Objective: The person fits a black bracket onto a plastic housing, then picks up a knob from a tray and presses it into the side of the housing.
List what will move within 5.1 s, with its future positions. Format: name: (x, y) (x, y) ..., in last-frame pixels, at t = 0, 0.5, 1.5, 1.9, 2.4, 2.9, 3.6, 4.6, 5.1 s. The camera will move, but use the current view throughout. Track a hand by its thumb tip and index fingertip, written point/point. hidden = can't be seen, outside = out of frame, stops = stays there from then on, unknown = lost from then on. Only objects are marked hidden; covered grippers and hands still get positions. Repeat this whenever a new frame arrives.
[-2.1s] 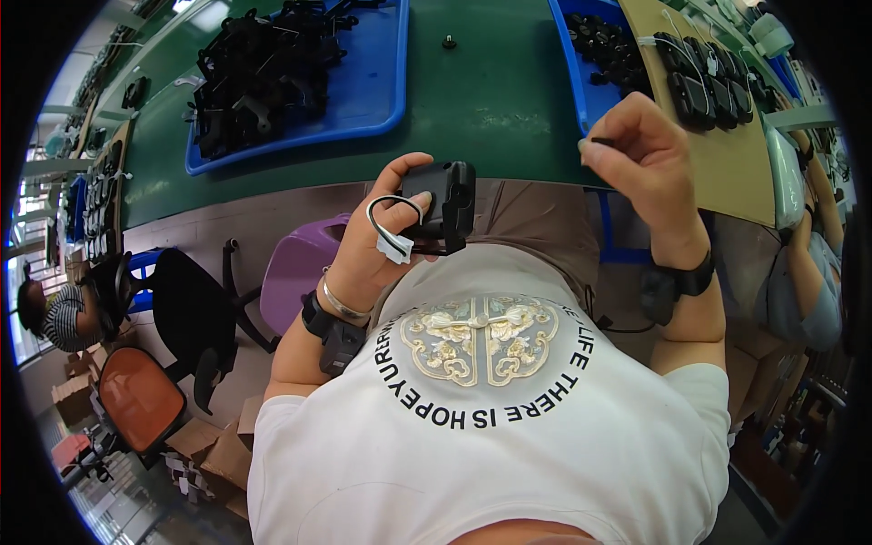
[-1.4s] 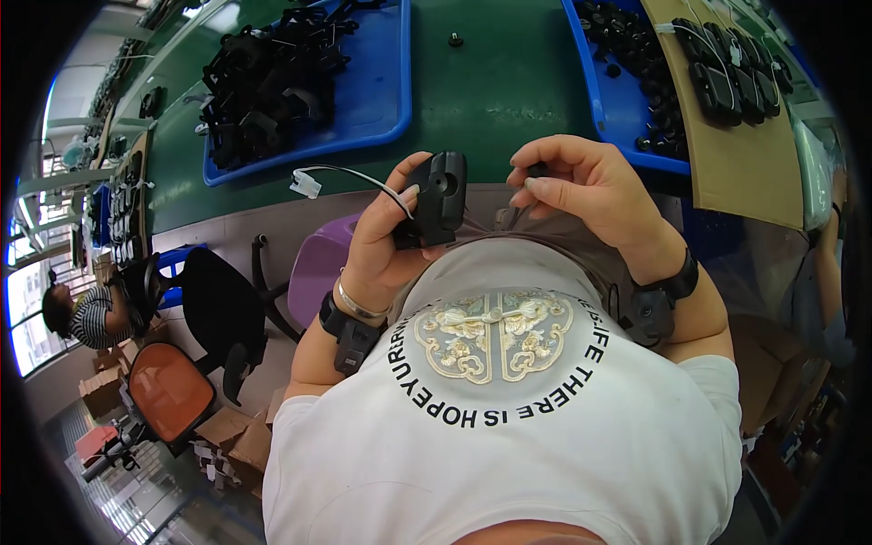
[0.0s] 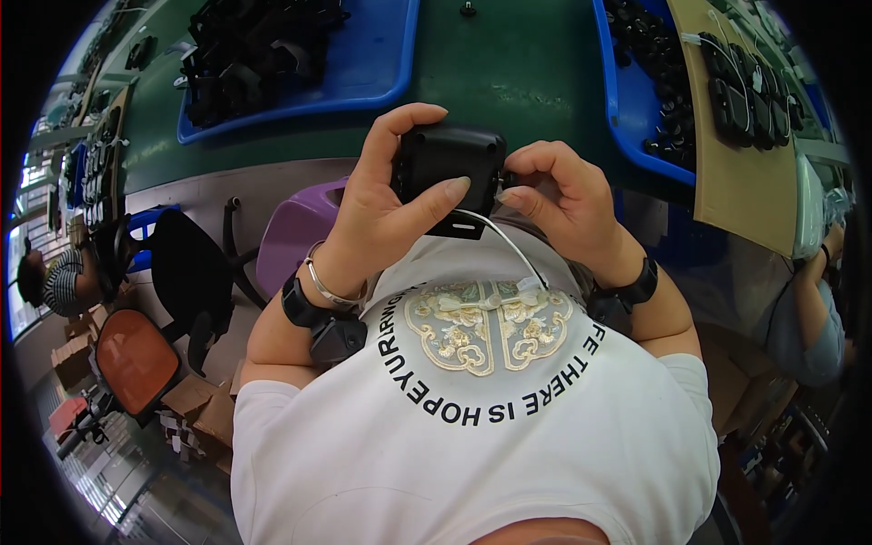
black plastic housing with cable: (448, 166) (462, 163) (460, 148) (456, 146) (452, 139) (452, 139) (427, 122) (416, 120) (418, 121)
black U-shaped bracket: (455, 229) (460, 226) (462, 209) (459, 208) (464, 200) (465, 200) (458, 179) (448, 170) (452, 171)
small black screw knob: (511, 178) (520, 181) (516, 160) (512, 155) (510, 143) (507, 142) (485, 114) (463, 106) (466, 105)
left hand: (463, 187)/(440, 113) (466, 180)/(440, 106) (463, 162)/(437, 98) (462, 160)/(434, 99) (454, 153)/(428, 101) (456, 151)/(422, 103) (431, 135)/(385, 95) (418, 134)/(387, 97) (429, 143)/(390, 101)
right hand: (506, 198)/(513, 171) (515, 196)/(520, 180) (517, 147)/(515, 152) (515, 160)/(518, 152) (520, 149)/(520, 139) (514, 137)/(517, 136) (519, 204)/(488, 108) (518, 212)/(472, 109) unknown

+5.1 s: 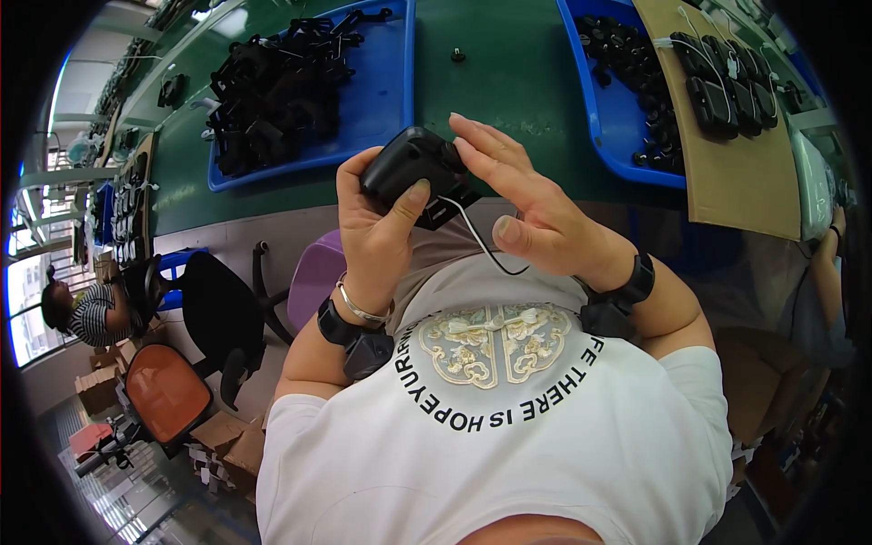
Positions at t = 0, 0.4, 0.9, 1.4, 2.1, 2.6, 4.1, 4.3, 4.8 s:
black plastic housing with cable: (411, 168) (412, 166) (410, 165) (425, 177) (431, 183) (418, 178) (438, 190) (443, 194) (445, 202)
black U-shaped bracket: (446, 208) (449, 204) (447, 198) (452, 228) (469, 239) (451, 231) (475, 227) (475, 234) (471, 256)
small black screw knob: (451, 148) (452, 148) (445, 144) (463, 161) (471, 166) (454, 158) hidden hidden hidden
left hand: (422, 186)/(386, 152) (425, 185)/(385, 154) (420, 181)/(381, 154) (430, 190)/(409, 160) (443, 197)/(415, 166) (434, 198)/(393, 165) (454, 214)/(431, 163) (461, 222)/(440, 167) (453, 214)/(433, 170)

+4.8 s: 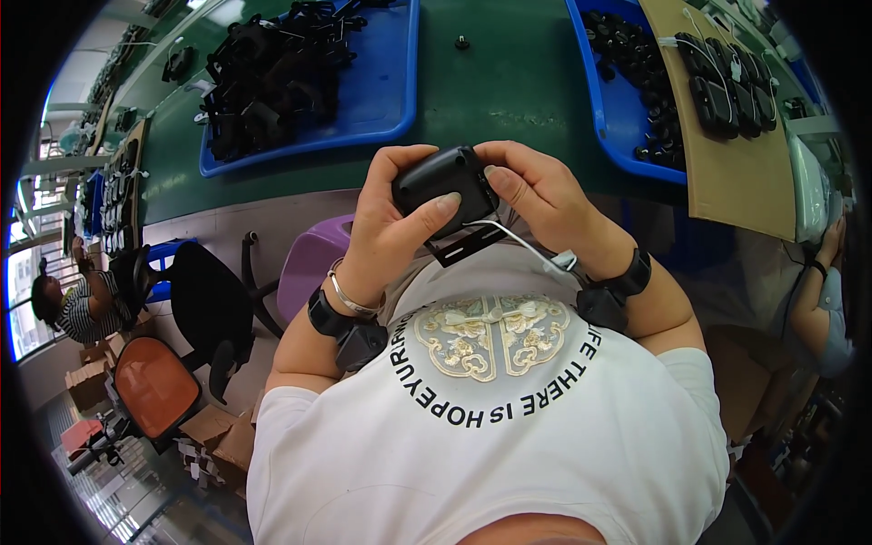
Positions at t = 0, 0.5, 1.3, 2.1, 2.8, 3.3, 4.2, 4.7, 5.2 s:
black plastic housing with cable: (444, 189) (447, 191) (447, 181) (455, 204) (452, 213) (449, 208) (448, 222) (443, 214) (436, 206)
black U-shaped bracket: (469, 245) (472, 247) (489, 181) (495, 248) (475, 269) (472, 265) (469, 275) (469, 265) (458, 258)
small black screw knob: hidden hidden hidden hidden hidden (495, 192) (487, 192) (483, 193) (478, 181)
left hand: (453, 202)/(433, 156) (453, 203)/(435, 155) (466, 209)/(447, 161) (476, 217)/(461, 182) (452, 190)/(451, 175) (446, 190)/(442, 173) (454, 203)/(443, 182) (446, 194)/(433, 175) (432, 184)/(428, 167)
right hand: (489, 175)/(472, 158) (490, 170)/(469, 158) (506, 190)/(486, 148) (467, 178)/(496, 183) (479, 182)/(489, 193) (493, 190)/(483, 206) (482, 200)/(483, 215) (480, 198)/(480, 193) (478, 199)/(481, 181)

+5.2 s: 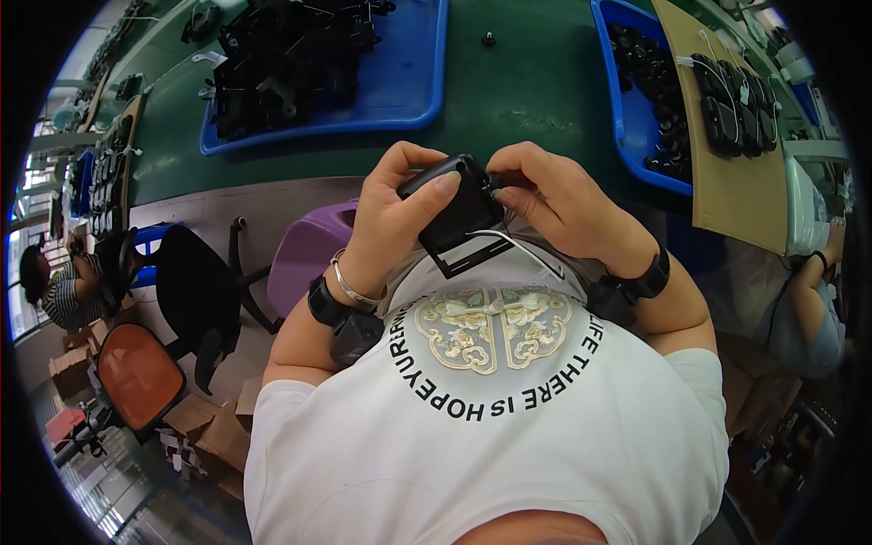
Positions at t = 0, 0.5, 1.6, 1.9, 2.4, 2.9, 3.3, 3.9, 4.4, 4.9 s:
black plastic housing with cable: (451, 202) (446, 194) (448, 191) (428, 179) (414, 162) (410, 166) (408, 156) (404, 157) (399, 191) (395, 210)
black U-shaped bracket: (478, 256) (465, 247) (478, 246) (470, 224) (547, 160) (552, 48) (531, 52) stops
small black screw knob: (496, 180) hidden (523, 153) hidden hidden hidden hidden hidden hidden hidden
left hand: (451, 179)/(444, 161) (447, 174)/(438, 153) (443, 171)/(438, 151) (419, 172)/(406, 143) (423, 193)/(391, 138) (430, 196)/(389, 147) (418, 182)/(386, 146) (369, 155)/(398, 141) (370, 187)/(389, 158) (373, 209)/(385, 177)
right hand: (495, 198)/(498, 180) (513, 151)/(505, 141) (522, 169)/(517, 148) (498, 206)/(489, 185) (551, 173)/(561, 161) (546, 38)/(549, 39) (562, 46)/(558, 41) (544, 87)/(538, 87) (449, 19)/(452, 14) outside

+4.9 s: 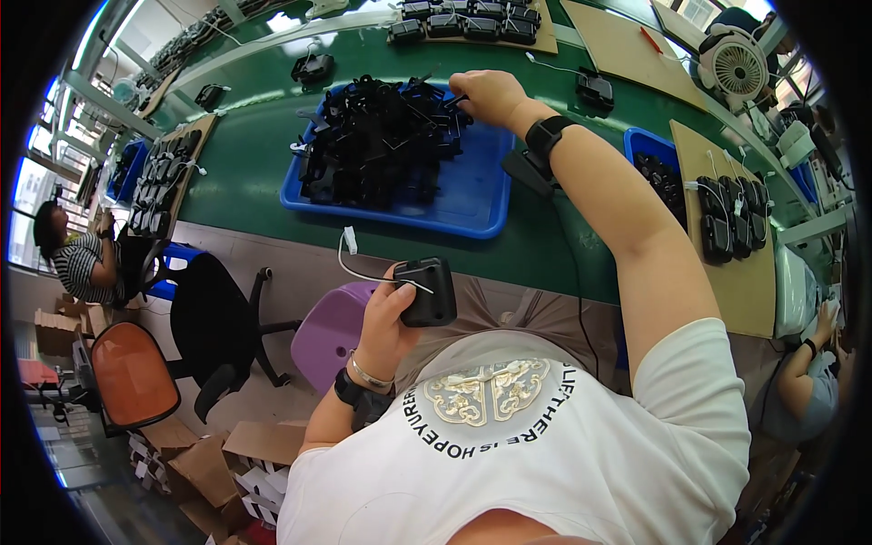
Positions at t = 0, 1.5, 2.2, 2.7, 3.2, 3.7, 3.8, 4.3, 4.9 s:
black plastic housing with cable: (424, 292) (444, 308) (465, 288) (499, 273) (516, 268) (512, 257) (514, 256) (480, 273) (468, 284)
small black screw knob: hidden hidden hidden hidden hidden hidden hidden (578, 312) (528, 292)
black U-shaped bracket: (454, 104) (466, 106) (559, 139) (547, 305) (524, 308) (501, 312) (497, 313) (475, 316) (471, 325)
left hand: (407, 286)/(420, 263) (430, 293)/(452, 272) (447, 272)/(471, 262) (494, 260)/(496, 242) (520, 260)/(510, 243) (528, 268)/(505, 230) (525, 269)/(507, 229) (473, 271)/(476, 241) (469, 285)/(467, 248)
right hand: (465, 104)/(456, 95) (479, 109)/(466, 101) (553, 173)/(558, 159) (587, 319)/(584, 310) (560, 332)/(559, 323) (538, 329)/(535, 317) (529, 326)/(527, 316) (577, 320)/(564, 310) (529, 310)/(523, 283)

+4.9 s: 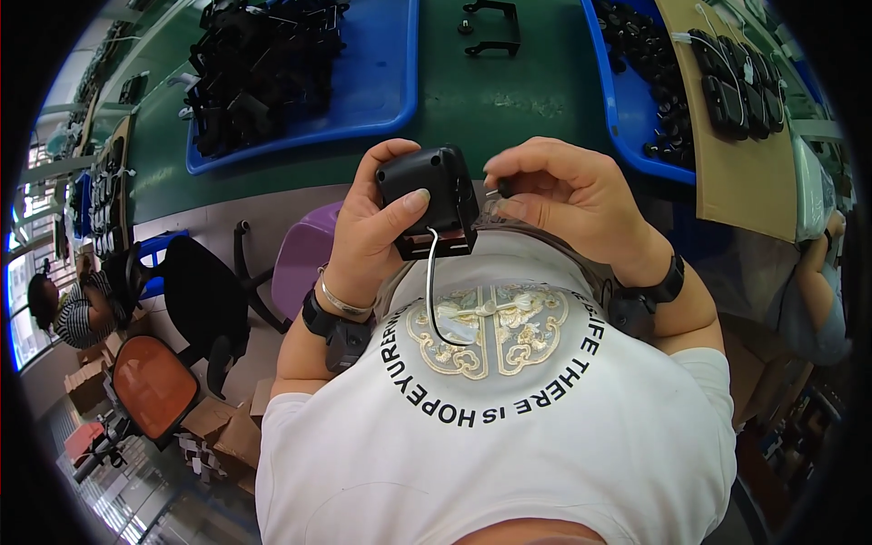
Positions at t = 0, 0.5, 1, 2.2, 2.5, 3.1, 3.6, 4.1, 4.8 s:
black plastic housing with cable: (425, 191) (435, 190) (436, 182) (452, 174) (452, 170) (451, 164) (443, 157) (441, 157) (401, 137)
small black screw knob: (505, 188) (490, 188) (493, 180) (510, 169) (505, 163) (508, 161) (499, 156) (496, 157) (451, 114)
black U-shaped bracket: (437, 244) (447, 246) (450, 242) (466, 231) (466, 228) (467, 222) (460, 215) (460, 216) (436, 182)
left hand: (425, 193)/(416, 145) (438, 193)/(428, 145) (449, 201)/(425, 140) (469, 197)/(441, 132) unknown
right hand: (510, 211)/(496, 178) (499, 204)/(497, 177) (497, 197)/(500, 176) (505, 151)/(503, 161) (508, 166)/(506, 157) (511, 145)/(507, 150) (515, 151)/(512, 143) (502, 159)/(496, 143) (512, 256)/(458, 159)

